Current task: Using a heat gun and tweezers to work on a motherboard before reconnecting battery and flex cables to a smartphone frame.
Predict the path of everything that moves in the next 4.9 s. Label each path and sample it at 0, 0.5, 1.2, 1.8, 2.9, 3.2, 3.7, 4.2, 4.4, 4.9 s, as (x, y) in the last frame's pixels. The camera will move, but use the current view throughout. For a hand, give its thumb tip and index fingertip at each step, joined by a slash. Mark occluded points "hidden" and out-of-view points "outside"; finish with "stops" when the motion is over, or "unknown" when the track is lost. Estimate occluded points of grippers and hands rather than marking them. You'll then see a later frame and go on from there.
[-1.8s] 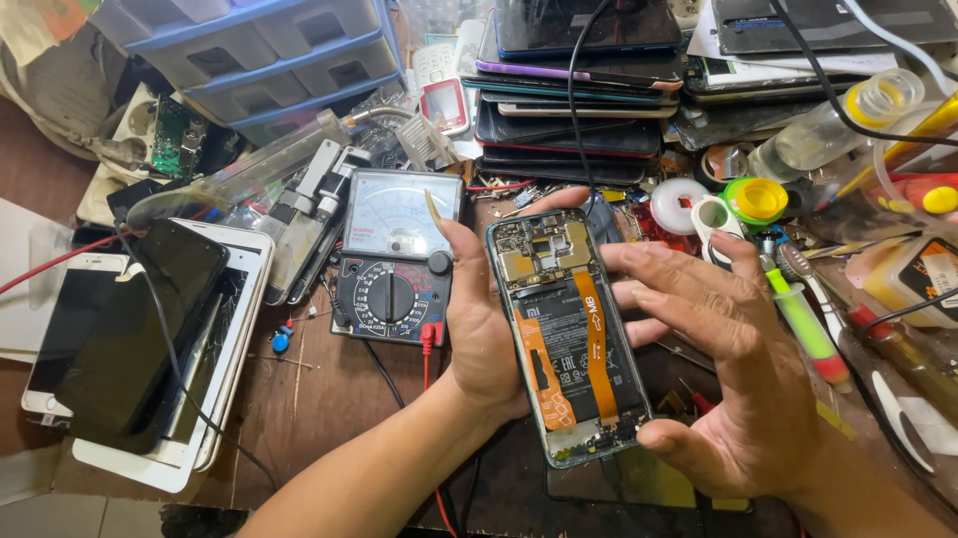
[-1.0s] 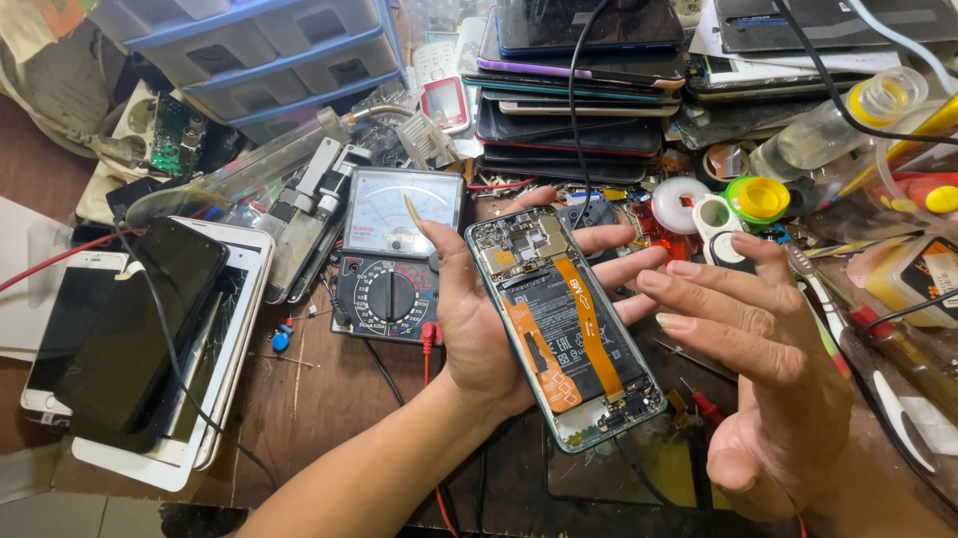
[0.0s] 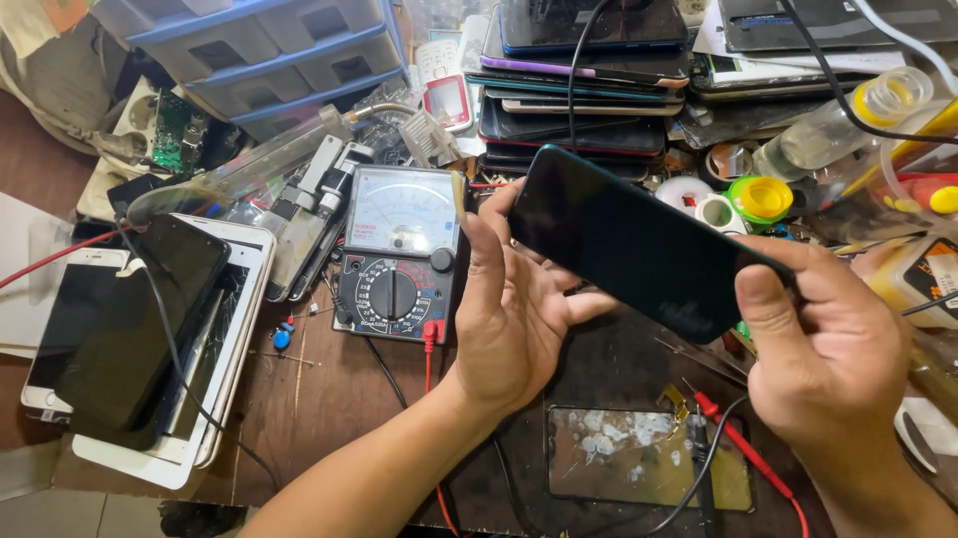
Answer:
teal smartphone with open back: (647, 247) (645, 244) (628, 225) (641, 199) (644, 212) (634, 245) (579, 286) (579, 288) (580, 289) (590, 281)
black charging cable: (707, 466) (703, 464) (681, 446) (626, 421) (612, 442) (627, 461) (673, 508) (670, 507) (670, 507) (681, 498)
left hand: (469, 220)/(538, 183) (468, 228)/(551, 178) (480, 223)/(530, 152) (601, 248)/(594, 177) (595, 252)/(588, 195) (641, 308)/(586, 168) (650, 336)/(606, 179) (651, 331)/(608, 182) (650, 334)/(609, 185) (625, 294)/(599, 186)
right hand: (745, 270)/(742, 250) (764, 247)/(741, 226) (726, 268)/(710, 243) (676, 299)/(695, 258) (674, 304)/(681, 259) (657, 337)/(692, 286) (601, 369)/(618, 330) (603, 369)/(620, 326) (602, 368)/(623, 327) (640, 363)/(638, 311)

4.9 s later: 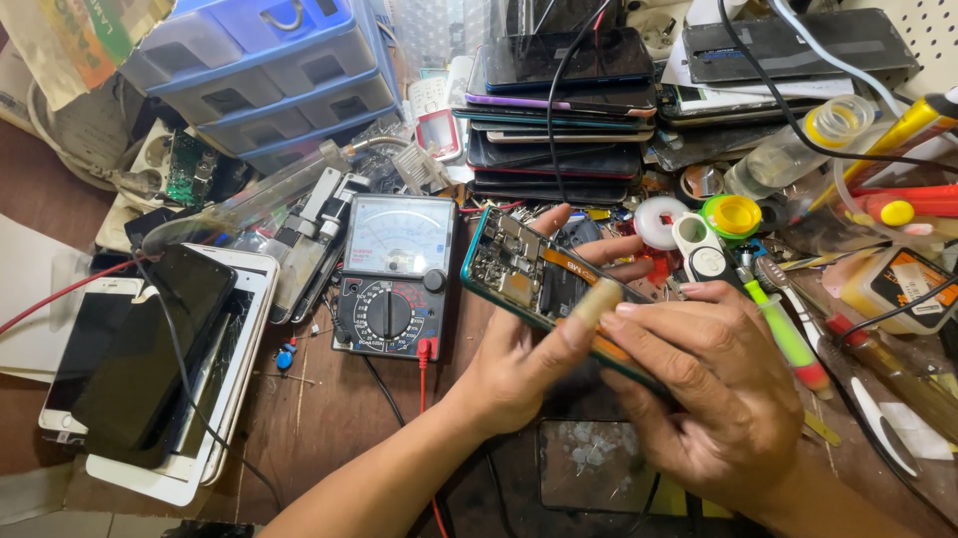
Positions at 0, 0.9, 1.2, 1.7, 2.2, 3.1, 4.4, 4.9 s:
teal smartphone with open back: (566, 299) (601, 329) (601, 332) (605, 332) (574, 278) (620, 234) (620, 243) (621, 243)
black charging cable: (651, 498) (655, 509) (655, 509) (655, 509) (659, 478) (702, 440) (699, 432) (699, 432)
left hand: (596, 310)/(572, 212) (569, 401)/(586, 239) (572, 414)/(584, 250) (580, 412)/(588, 233) (464, 256)/(520, 228) (505, 242)/(538, 274) (487, 233)/(548, 211) (484, 232)/(552, 212)
right hand: (614, 373)/(611, 326) (600, 402)/(629, 324) (597, 401)/(621, 315) (596, 395)/(612, 315) (628, 312)/(625, 279) (727, 245)/(715, 234) (737, 234)/(719, 254) (736, 234)/(717, 254)

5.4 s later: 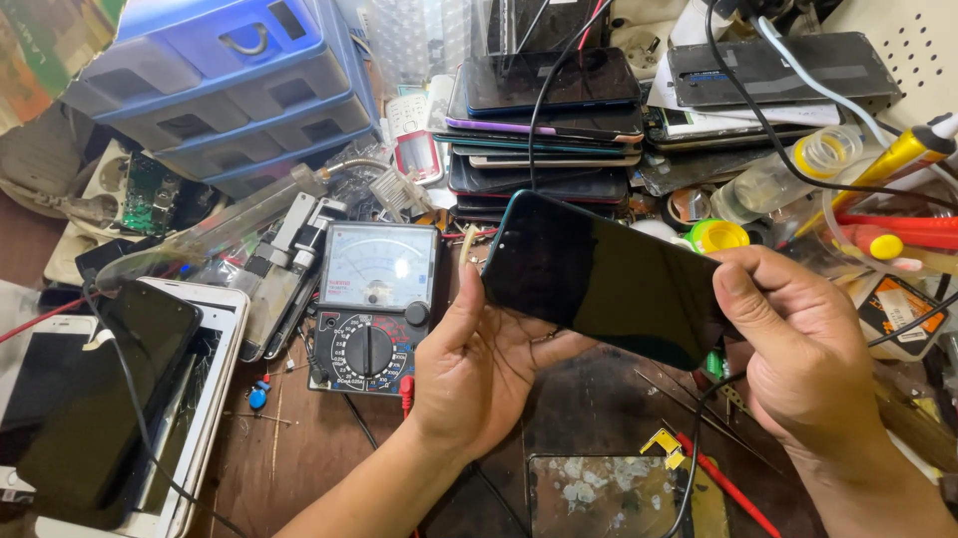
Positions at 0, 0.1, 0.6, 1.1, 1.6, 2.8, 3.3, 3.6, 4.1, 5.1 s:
teal smartphone with open back: (605, 279) (601, 280) (591, 287) (591, 286) (599, 281) (586, 365) (593, 382) (551, 339) (521, 296) (588, 437)
black charging cable: (693, 466) (691, 468) (675, 485) (672, 501) (674, 509) outside outside outside (669, 524) outside
left hand: (468, 267)/(535, 255) (463, 265)/(542, 244) (444, 256)/(525, 234) (444, 256)/(527, 231) (441, 253)/(532, 225) (527, 363)/(567, 235) (541, 374)/(617, 289) (490, 331)/(516, 221) (483, 275)/(423, 225) (609, 370)/(629, 260)
right hand: (727, 270)/(707, 287) (723, 271)/(704, 279) (660, 335)/(679, 301) (656, 326)/(667, 288) (667, 324)/(691, 297) (670, 359)/(664, 332) (657, 366)/(652, 336) (683, 361)/(676, 350) (651, 348)/(624, 346) (620, 375)/(628, 364)

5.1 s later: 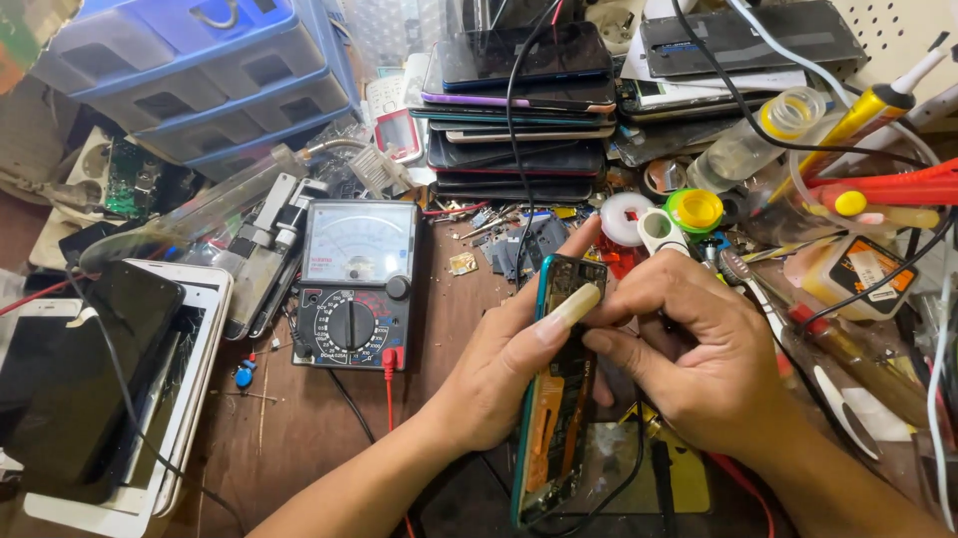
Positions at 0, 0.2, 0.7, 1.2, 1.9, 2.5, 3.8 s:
teal smartphone with open back: (558, 389) (561, 389) (561, 388) (555, 386) (541, 356) (545, 368) (534, 378)
left hand: (570, 314)/(597, 219) (560, 316)/(584, 216) (566, 326)/(583, 221) (576, 325)/(598, 222) (496, 263)/(563, 202) (494, 263)/(584, 223) (473, 245)/(585, 249)
right hand: (591, 331)/(598, 320) (589, 333)/(599, 326) (588, 333)/(599, 326) (590, 338)/(607, 343) (608, 305)/(621, 298) (605, 308)/(604, 296) (607, 329)/(590, 292)

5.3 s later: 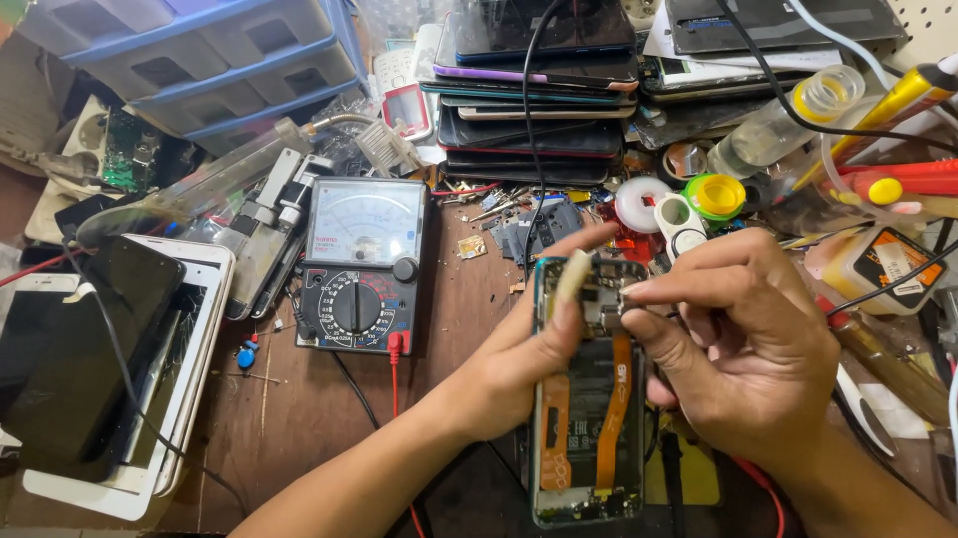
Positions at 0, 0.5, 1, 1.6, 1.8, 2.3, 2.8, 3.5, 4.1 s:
teal smartphone with open back: (588, 389) (556, 371) (539, 370) stops
left hand: (575, 304)/(612, 233) (498, 257)/(557, 201) (493, 261)/(574, 196) (492, 261)/(577, 191) (488, 260)/(582, 194) (491, 261)/(585, 196) (489, 265)/(588, 195) (489, 262)/(588, 193) (492, 258)/(588, 194)
right hand: (631, 312)/(642, 293) (626, 321)/(624, 296) (630, 336)/(628, 302) stops

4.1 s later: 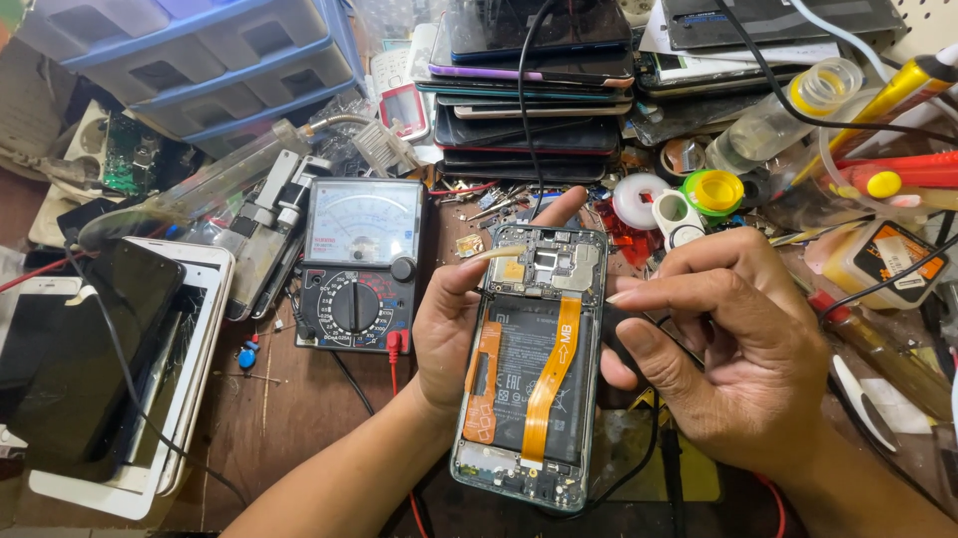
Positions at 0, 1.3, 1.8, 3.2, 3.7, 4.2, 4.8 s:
teal smartphone with open back: (531, 368) (561, 344) (541, 323) (512, 280) (507, 272) (505, 275) (560, 337)
black charging cable: (648, 456) (621, 474) (627, 460) (639, 487) (640, 492) (643, 486) (632, 493)
left hand: (488, 255)/(585, 190) (523, 257)/(567, 196) (489, 237)/(536, 186) (403, 215)/(444, 197) (393, 214)/(434, 191) (376, 216)/(424, 182) (541, 263)/(566, 198)
right hand: (627, 325)/(630, 294) (655, 306)/(661, 246) (627, 289)/(653, 234) (648, 317)/(631, 281) (630, 345)/(634, 323) (679, 349)/(674, 308) (651, 363)/(645, 338)

